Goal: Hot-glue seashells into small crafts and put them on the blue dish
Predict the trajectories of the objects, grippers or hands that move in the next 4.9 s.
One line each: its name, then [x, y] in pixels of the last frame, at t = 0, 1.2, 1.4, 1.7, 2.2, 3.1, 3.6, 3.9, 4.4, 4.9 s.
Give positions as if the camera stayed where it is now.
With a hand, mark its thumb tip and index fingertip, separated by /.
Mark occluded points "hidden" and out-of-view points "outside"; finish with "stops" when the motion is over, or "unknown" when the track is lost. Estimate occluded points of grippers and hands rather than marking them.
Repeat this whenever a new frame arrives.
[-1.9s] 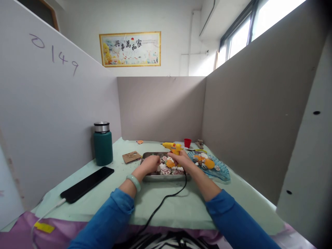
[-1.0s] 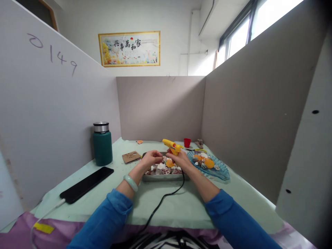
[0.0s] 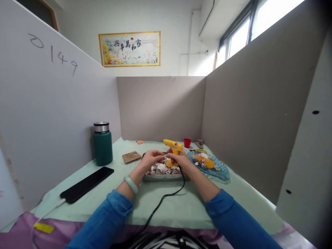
yellow hot glue gun: [174, 146] [169, 151] stops
small pale seashell: [165, 155] [154, 148] stops
left hand: [166, 157]/[164, 156] [154, 149]/[153, 149] stops

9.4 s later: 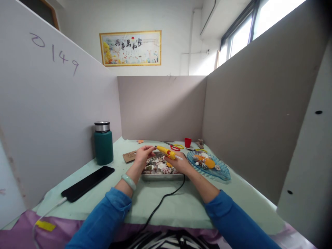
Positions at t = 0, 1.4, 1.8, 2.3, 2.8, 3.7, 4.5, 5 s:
yellow hot glue gun: [168, 152] [167, 152] [167, 152] [168, 152] [167, 152] [167, 152] [167, 152] [171, 160]
right hand: [167, 158]/[168, 158] [167, 158]/[168, 158] [166, 158]/[167, 159] [167, 158]/[168, 158] [167, 158]/[168, 159] [166, 158]/[168, 159] [167, 157]/[168, 158] [172, 166]/[175, 162]

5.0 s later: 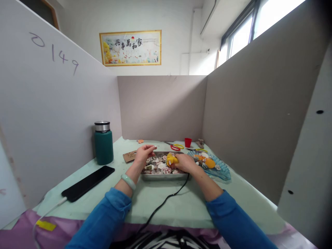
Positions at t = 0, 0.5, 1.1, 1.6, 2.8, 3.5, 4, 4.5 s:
small pale seashell: [156, 147] [166, 151] [168, 152] [168, 153] stops
left hand: [156, 147]/[154, 147] [163, 152]/[162, 152] [159, 161]/[158, 159] [161, 158]/[159, 156] [165, 155]/[164, 155] [165, 156]/[164, 155] [165, 155]/[164, 155] [164, 153]/[163, 153]
right hand: [172, 166]/[175, 162] [167, 152]/[166, 152] [170, 152]/[170, 154] [169, 154]/[168, 156] stops

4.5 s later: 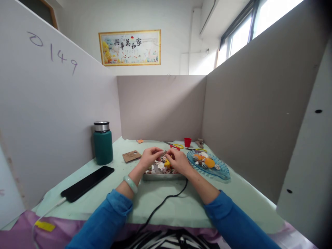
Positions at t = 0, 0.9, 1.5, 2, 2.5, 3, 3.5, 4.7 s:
small pale seashell: [165, 152] [163, 150] [164, 153] [164, 153] [195, 155] [196, 157] hidden hidden
small brownish seashell: [164, 152] [162, 150] [163, 153] [163, 153] [194, 155] [196, 157] hidden hidden
left hand: [164, 152]/[163, 153] [163, 151]/[161, 151] [164, 153]/[163, 152] [164, 154]/[163, 152] [162, 154]/[162, 152] [159, 153]/[159, 154] [158, 153]/[158, 157] [152, 168]/[156, 167]
right hand: [167, 155]/[167, 157] [169, 151]/[169, 154] [167, 154]/[167, 155] [167, 154]/[167, 155] [195, 155]/[197, 155] [204, 152]/[203, 153] [189, 148]/[191, 150] [174, 168]/[175, 161]

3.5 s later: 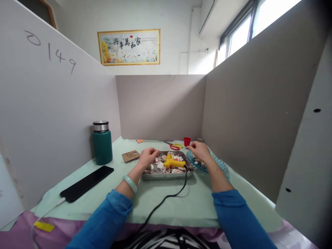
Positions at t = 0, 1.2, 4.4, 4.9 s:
yellow hot glue gun: [172, 162] [171, 160] [186, 160] [184, 160]
left hand: [158, 152]/[158, 156] [152, 167]/[156, 167] unknown
right hand: [189, 147]/[190, 149] [174, 167]/[175, 160] [172, 168]/[172, 160] [171, 168]/[172, 161]

